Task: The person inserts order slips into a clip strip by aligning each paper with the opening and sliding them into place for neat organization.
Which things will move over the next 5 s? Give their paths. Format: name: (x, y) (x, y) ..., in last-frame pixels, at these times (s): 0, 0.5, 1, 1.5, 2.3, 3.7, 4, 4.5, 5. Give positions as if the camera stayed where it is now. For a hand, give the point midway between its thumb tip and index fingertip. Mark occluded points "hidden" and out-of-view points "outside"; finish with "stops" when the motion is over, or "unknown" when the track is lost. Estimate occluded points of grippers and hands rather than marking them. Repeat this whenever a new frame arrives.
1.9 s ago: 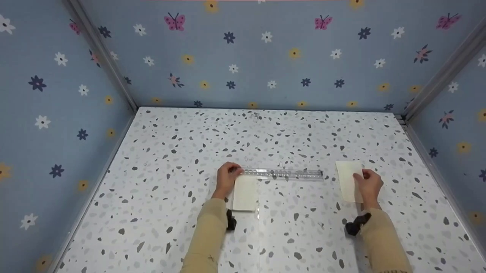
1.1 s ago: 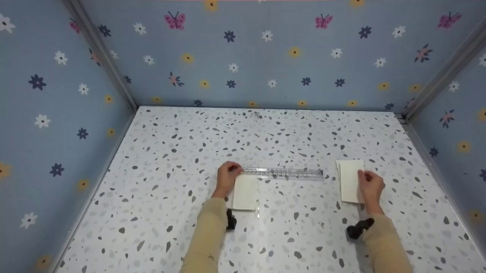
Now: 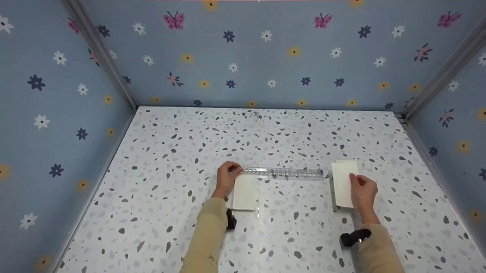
cream paper order slip: (345, 185) (340, 189) (335, 194) (327, 196) (321, 196) (317, 192) (316, 192) (313, 191) (312, 191)
right hand: (348, 170) (342, 174) (337, 178) (329, 181) (323, 183) (318, 178) (317, 178) (315, 178) (313, 178)

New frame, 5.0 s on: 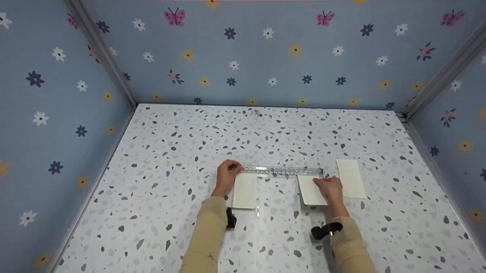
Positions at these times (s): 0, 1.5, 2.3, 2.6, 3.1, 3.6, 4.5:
cream paper order slip: (312, 190) (305, 190) (301, 189) (298, 189) (294, 189) (292, 189) (287, 188)
right hand: (313, 177) (306, 177) (301, 177) (300, 176) (295, 176) (293, 176) (289, 175)

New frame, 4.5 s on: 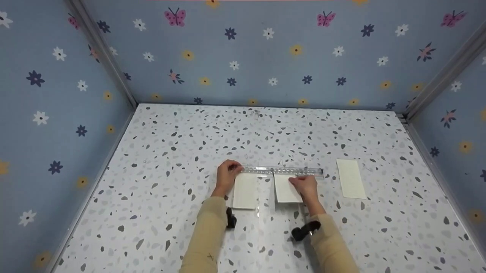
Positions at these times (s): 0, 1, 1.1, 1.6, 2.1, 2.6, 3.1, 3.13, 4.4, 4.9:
cream paper order slip: (287, 189) (281, 188) (281, 188) (277, 188) (275, 188) (273, 188) (271, 188) stops
right hand: (289, 176) (282, 175) (282, 175) (279, 176) (277, 175) (274, 176) stops

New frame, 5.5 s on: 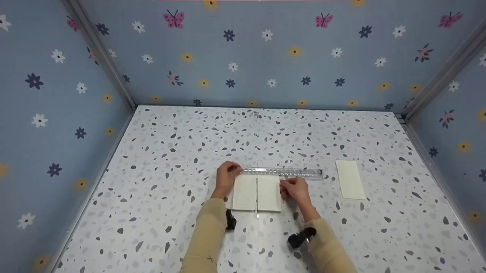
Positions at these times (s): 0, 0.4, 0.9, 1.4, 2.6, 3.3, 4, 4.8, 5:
right hand: (276, 179) (286, 179) (303, 178) (318, 176) (348, 168) stops

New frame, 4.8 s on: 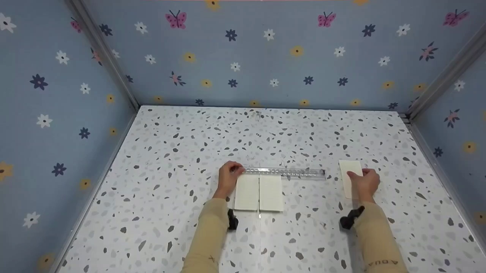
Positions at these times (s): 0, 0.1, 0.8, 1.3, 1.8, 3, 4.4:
cream paper order slip: (353, 179) (353, 179) (353, 179) (354, 180) (355, 179) (350, 182) (333, 195)
right hand: (351, 168) (351, 168) (352, 168) (353, 168) (355, 167) (353, 168) (335, 179)

